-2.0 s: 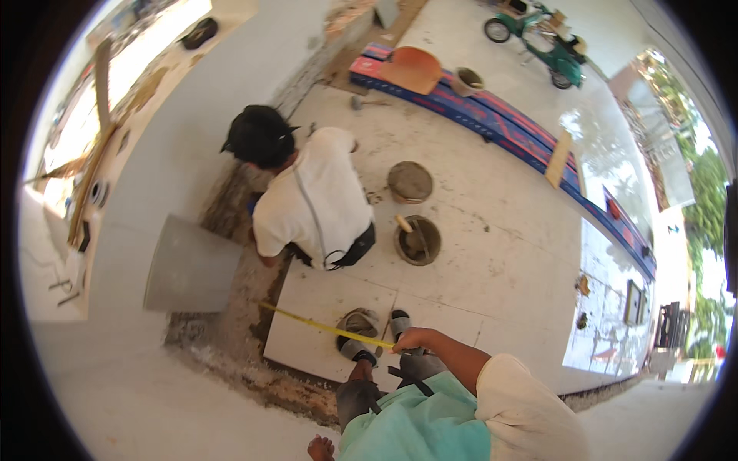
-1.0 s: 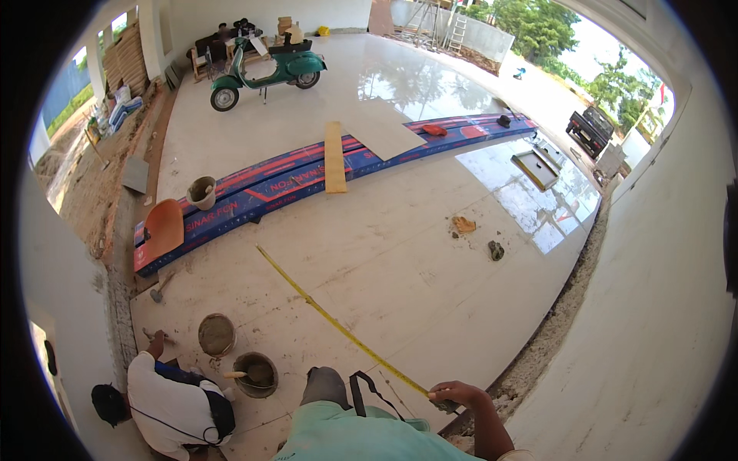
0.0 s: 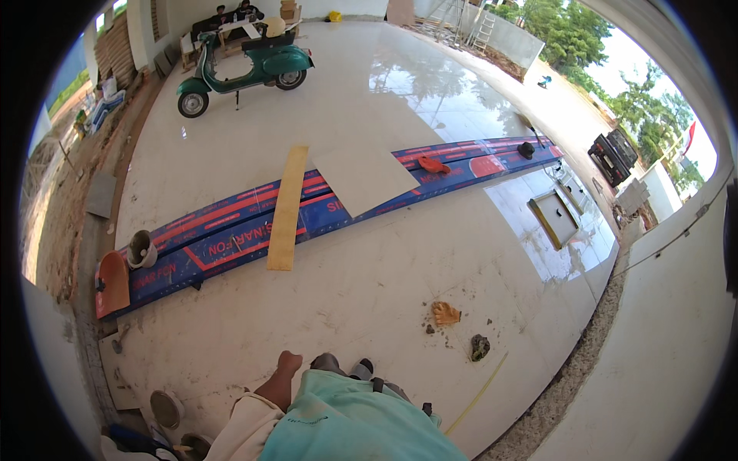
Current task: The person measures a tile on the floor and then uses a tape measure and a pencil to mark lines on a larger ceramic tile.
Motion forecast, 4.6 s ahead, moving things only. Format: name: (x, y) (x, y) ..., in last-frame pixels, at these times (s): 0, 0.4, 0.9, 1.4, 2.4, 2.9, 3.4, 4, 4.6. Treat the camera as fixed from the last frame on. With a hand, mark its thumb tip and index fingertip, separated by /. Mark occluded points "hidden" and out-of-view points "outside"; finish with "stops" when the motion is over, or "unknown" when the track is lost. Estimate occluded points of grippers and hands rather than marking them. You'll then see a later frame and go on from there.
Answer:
orange and black tape measure with yellow blade: (452, 426) (504, 331) (528, 237) (510, 162) (423, 168) (428, 193) (427, 191) (426, 193) (420, 188)
left hand: (305, 354)/(299, 358) (332, 325)/(329, 331) (404, 200)/(399, 206) (428, 226)/(431, 229) (409, 184)/(405, 191) (401, 190)/(396, 199) (403, 192)/(402, 196) (401, 200)/(401, 203) (408, 196)/(407, 203)
right hand: (449, 433)/(439, 438) (515, 316)/(505, 321) (531, 224)/(524, 230) (506, 152)/(505, 159) (419, 162)/(418, 167) (428, 199)/(422, 202) (428, 196)/(419, 200) (428, 195)/(418, 199) (423, 193)/(412, 193)

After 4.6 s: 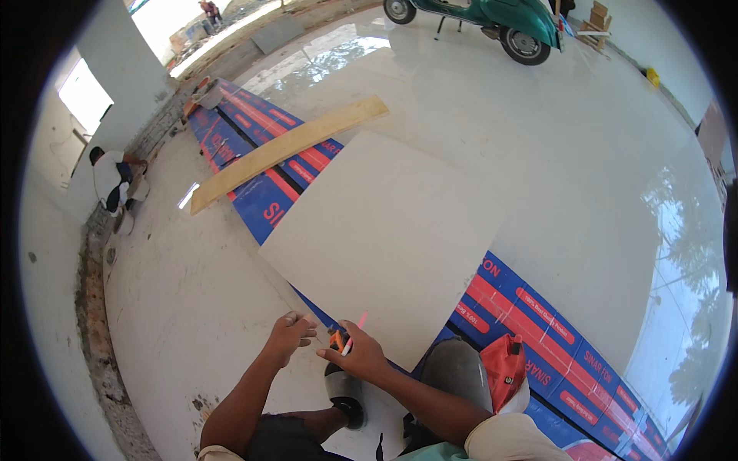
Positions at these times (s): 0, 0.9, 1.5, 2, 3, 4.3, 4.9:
orange and black tape measure with yellow blade: (339, 339) (499, 310) stops
pink and white pencil: (354, 334) (520, 300) (455, 308) (474, 313) (503, 247) (512, 242) (549, 297)
large white square ceramic tile: (386, 236) (388, 238) (394, 237) (388, 237) (386, 235) (379, 262) (377, 266)
left hand: (309, 314)/(311, 318) (327, 306)/(327, 311) (330, 303)/(326, 307) (331, 302)/(328, 306) (330, 315)/(338, 325) (311, 324)/(314, 329) (281, 327)/(286, 328)
right hand: (322, 352)/(345, 323) (494, 308)/(513, 291) (439, 307)/(454, 306) (456, 305)/(469, 306) (478, 244)/(494, 241) (489, 244)/(508, 239) (520, 297)/(541, 286)

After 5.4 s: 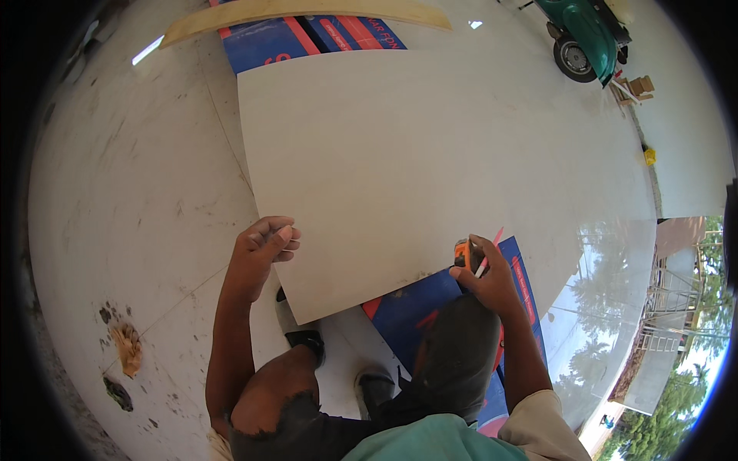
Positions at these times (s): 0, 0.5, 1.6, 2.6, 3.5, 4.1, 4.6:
orange and black tape measure with yellow blade: (467, 255) (350, 337) (454, 268) (486, 250) (501, 241) (502, 237) (510, 235)
pink and white pencil: (489, 252) (364, 312) (468, 249) (500, 236) (509, 226) (519, 226) (525, 236)
left hand: (292, 229)/(297, 225) (330, 334)/(331, 326) (302, 320)/(289, 315) (304, 321)/(277, 286) (400, 284)/(418, 247) (439, 263)/(456, 251) (446, 261)/(461, 252)
right hand: (455, 275)/(472, 243) (346, 355)/(350, 324) (437, 284)/(455, 260) (472, 259)/(487, 243) (481, 242)/(494, 223) (492, 235)/(508, 218) (498, 236)/(517, 225)

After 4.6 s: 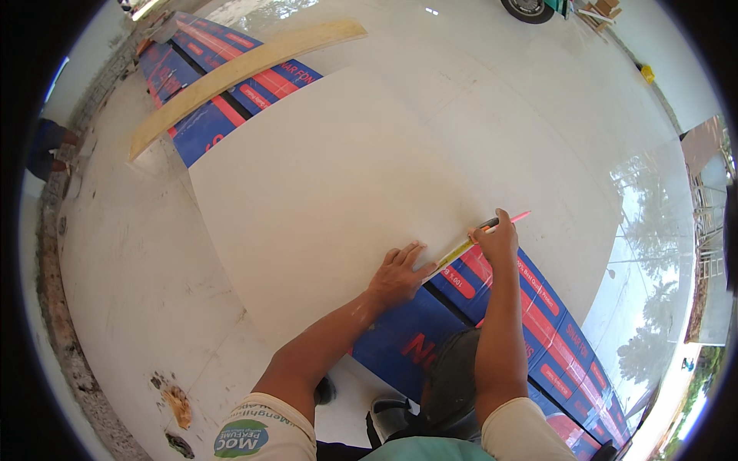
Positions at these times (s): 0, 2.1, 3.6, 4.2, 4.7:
pink and white pencil: (510, 221) (512, 210) (514, 215) (506, 264) (481, 271)
left hand: (422, 278)/(435, 264) (424, 272)/(445, 254) (428, 266)/(453, 256) (431, 270)/(457, 257) (436, 268)/(458, 258)
right hand: (475, 232)/(498, 212) (478, 224)/(499, 203) (482, 232)/(501, 207) (483, 265)/(492, 242) (472, 260)/(469, 269)

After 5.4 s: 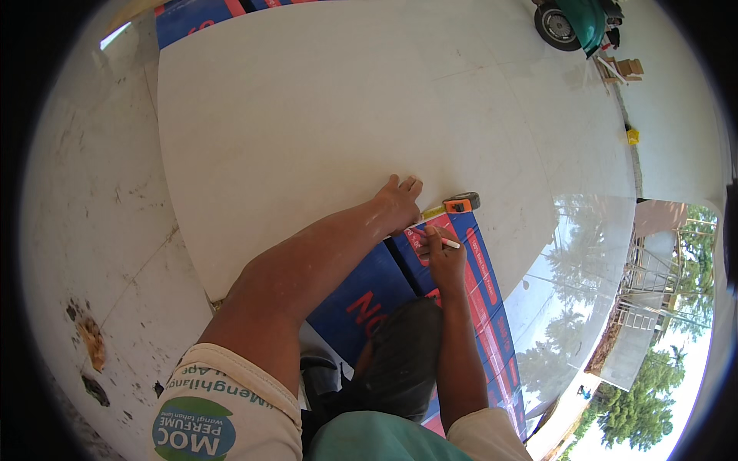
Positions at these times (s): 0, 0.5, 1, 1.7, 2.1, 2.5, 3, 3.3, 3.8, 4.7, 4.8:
orange and black tape measure with yellow blade: (461, 203) (461, 203) (461, 203) (461, 203) (461, 203) (461, 203) (461, 203) (470, 202) (467, 209) (484, 216) (485, 223)
pink and white pencil: (438, 239) (437, 239) (436, 238) (436, 238) (436, 239) (437, 239) (468, 238) (484, 202) (481, 217) (497, 222) (493, 225)
right hand: (428, 228)/(422, 231) (427, 228)/(421, 230) (425, 228)/(420, 231) (423, 230)/(420, 232) (424, 230)/(420, 232) (423, 230)/(421, 233) (462, 229)/(456, 224) (466, 187)/(482, 192) (461, 200)/(478, 205) (473, 215)/(494, 215) (467, 221)/(487, 219)

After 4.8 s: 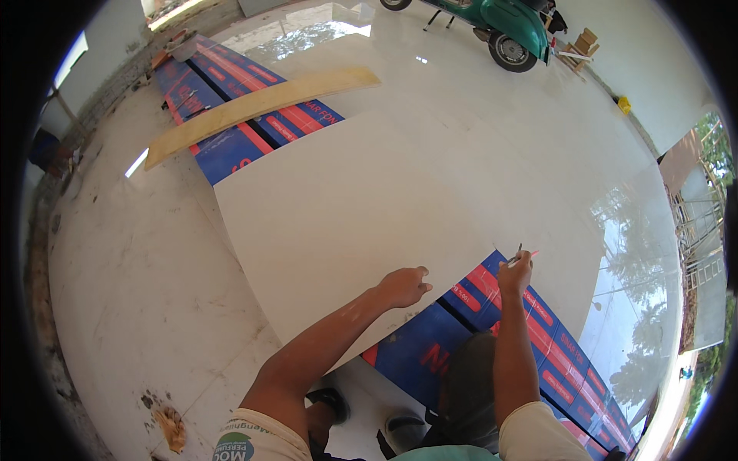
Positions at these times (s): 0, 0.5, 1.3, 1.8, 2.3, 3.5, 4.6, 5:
orange and black tape measure with yellow blade: (515, 259) (517, 279) (519, 307) (519, 307) (519, 307) (519, 307) (519, 307) hidden
pink and white pencil: (525, 258) (527, 259) (334, 216) (327, 230) (326, 232) (442, 183) (543, 200) (503, 195)
long light wooden plank: (256, 104) (256, 104) (256, 104) (256, 104) (270, 111) (274, 185) (304, 214) (313, 206)
left hand: (429, 286)/(423, 273) (316, 207)/(307, 197) (223, 172)/(224, 173) (191, 154)/(193, 156) (190, 147)/(193, 150) (266, 245)/(276, 247) (275, 292)/(268, 300) (309, 283)/(301, 290)
right hand: (503, 265)/(518, 256) (509, 262)/(520, 260) (319, 221)/(328, 215) (312, 238)/(320, 233) (310, 240)/(318, 236) (410, 185)/(426, 182) (542, 183)/(540, 190) (485, 187)/(487, 194)

